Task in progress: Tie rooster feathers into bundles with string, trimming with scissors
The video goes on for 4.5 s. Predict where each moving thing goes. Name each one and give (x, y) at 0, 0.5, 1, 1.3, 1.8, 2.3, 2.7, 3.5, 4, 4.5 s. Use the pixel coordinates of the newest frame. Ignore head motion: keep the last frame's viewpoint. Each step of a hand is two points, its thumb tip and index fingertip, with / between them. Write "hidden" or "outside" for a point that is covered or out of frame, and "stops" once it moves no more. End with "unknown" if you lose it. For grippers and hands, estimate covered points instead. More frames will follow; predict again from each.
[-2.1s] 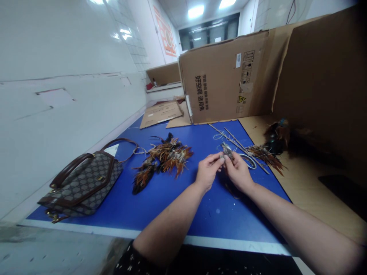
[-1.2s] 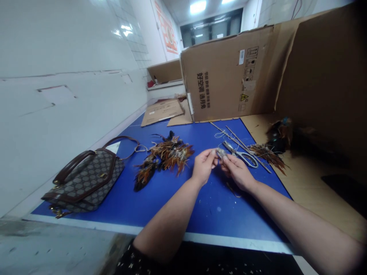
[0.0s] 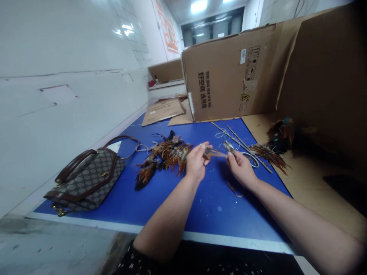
left hand: (206, 144)/(208, 143) (215, 149)/(216, 149) (224, 156)/(225, 158) (225, 157)/(222, 164) (226, 158)/(224, 165) (225, 158)/(224, 163) (225, 159)/(224, 163) (226, 161)/(221, 164) (220, 153)/(217, 157) (218, 151)/(217, 155)
right hand: (227, 153)/(227, 160) (227, 154)/(223, 163) (230, 152)/(227, 156) (222, 158)/(223, 155) (225, 155)/(226, 157) (224, 159)/(222, 153) (224, 160)/(221, 156) (226, 156)/(224, 155) (227, 153)/(225, 158) (224, 156)/(224, 161)

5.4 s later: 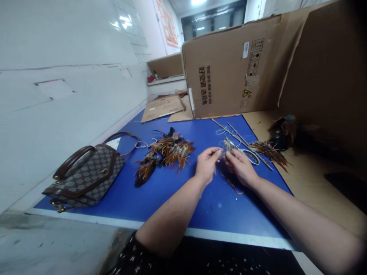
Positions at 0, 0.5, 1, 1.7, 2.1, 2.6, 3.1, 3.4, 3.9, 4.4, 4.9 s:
small bunch of brown rooster feathers: (228, 151) (228, 151) (224, 154) (226, 151) (220, 158) (220, 162) (207, 156) (205, 155) (217, 165) stops
left hand: (221, 151)/(220, 150) (215, 146)/(214, 149) (224, 151)/(219, 152) (222, 149)/(219, 149) (226, 152)/(225, 152) (223, 150)/(225, 150) (201, 140)/(204, 146) (197, 138)/(200, 145) (231, 159)/(227, 160) (227, 154)/(225, 159) (224, 151)/(223, 157)
right hand: (226, 152)/(226, 157) (225, 151)/(223, 153) (223, 156)/(224, 158) (229, 148)/(233, 156) (224, 153)/(225, 159) (221, 157)/(225, 166) (221, 156)/(222, 165) (223, 155)/(224, 154) (225, 157)/(221, 155) (226, 154)/(223, 153) (227, 155)/(222, 147)

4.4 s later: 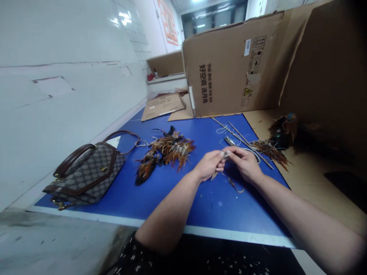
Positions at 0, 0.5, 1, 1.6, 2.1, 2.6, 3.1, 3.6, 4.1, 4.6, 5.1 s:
small bunch of brown rooster feathers: (220, 163) (218, 163) (219, 166) (219, 167) (217, 164) (224, 158) (217, 150) (207, 146) (223, 161) (224, 163) (221, 165)
left hand: (228, 153)/(226, 158) (224, 150)/(223, 156) (229, 156)/(227, 162) (228, 155)/(226, 160) (221, 150)/(222, 153) (225, 152)/(227, 157) (215, 144)/(216, 145) (205, 139)/(206, 141) (224, 153)/(222, 158) (227, 157)/(227, 159) (226, 157)/(225, 160)
right hand: (226, 153)/(224, 152) (227, 153)/(223, 146) (226, 153)/(224, 148) (228, 155)/(222, 148) (225, 155)/(221, 148) (224, 155)/(224, 162) (226, 154)/(227, 163) (230, 186)/(239, 184) (225, 156)/(225, 158) (225, 156)/(227, 153) (226, 155)/(224, 147)

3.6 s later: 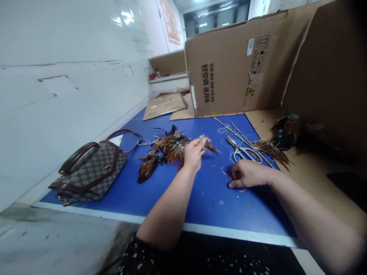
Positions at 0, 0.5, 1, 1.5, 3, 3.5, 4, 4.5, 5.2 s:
small bunch of brown rooster feathers: (209, 145) (224, 161) (225, 163) (223, 164) (219, 160) (215, 148) (218, 153) (212, 147) (214, 148)
left hand: (207, 139)/(208, 140) (226, 152)/(224, 158) (228, 156)/(228, 158) (228, 156)/(227, 159) (222, 149)/(222, 150) (212, 141)/(212, 140) (219, 146)/(220, 145) (205, 137)/(206, 138) (208, 139)/(208, 139)
right hand: (231, 186)/(240, 183) (227, 155)/(227, 158) (227, 156)/(229, 153) (228, 154)/(226, 146) (226, 155)/(223, 147) (224, 160)/(222, 162) (225, 157)/(226, 146) (224, 160)/(222, 164) (224, 158)/(224, 164)

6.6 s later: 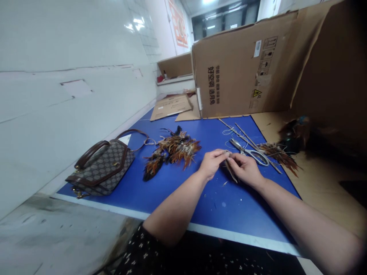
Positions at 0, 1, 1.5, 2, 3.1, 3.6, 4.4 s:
small bunch of brown rooster feathers: (229, 167) (203, 147) (201, 145) (203, 147) (205, 149) stops
left hand: (231, 154)/(231, 153) (197, 135)/(199, 136) (196, 134)/(198, 134) (197, 135)/(198, 135) (201, 137)/(202, 137) (205, 139)/(206, 139) (204, 139)/(206, 139)
right hand: (228, 159)/(229, 165) (255, 190)/(254, 202) (227, 199)/(212, 180) (211, 194)/(201, 175) (229, 192)/(228, 167) (242, 217)/(225, 190) (213, 183)/(207, 166)

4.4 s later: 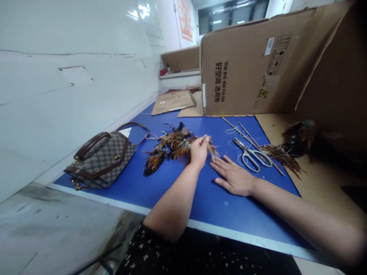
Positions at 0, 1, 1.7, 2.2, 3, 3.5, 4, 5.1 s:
small bunch of brown rooster feathers: (210, 147) (225, 149) (213, 147) (229, 157) (236, 161) (230, 160) (230, 167) (223, 165)
left hand: (209, 137)/(210, 137) (223, 137)/(227, 136) (212, 136)/(214, 136) (229, 147)/(231, 147) (237, 156)/(238, 162) (232, 150)/(231, 152) (237, 156)/(234, 160) (235, 155)/(232, 159)
right hand: (216, 182)/(210, 164) (195, 216)/(177, 206) (213, 166)/(207, 157) (243, 152)/(244, 144) (238, 158)/(236, 164) (240, 156)/(237, 151) (238, 160)/(232, 150) (234, 162)/(229, 151)

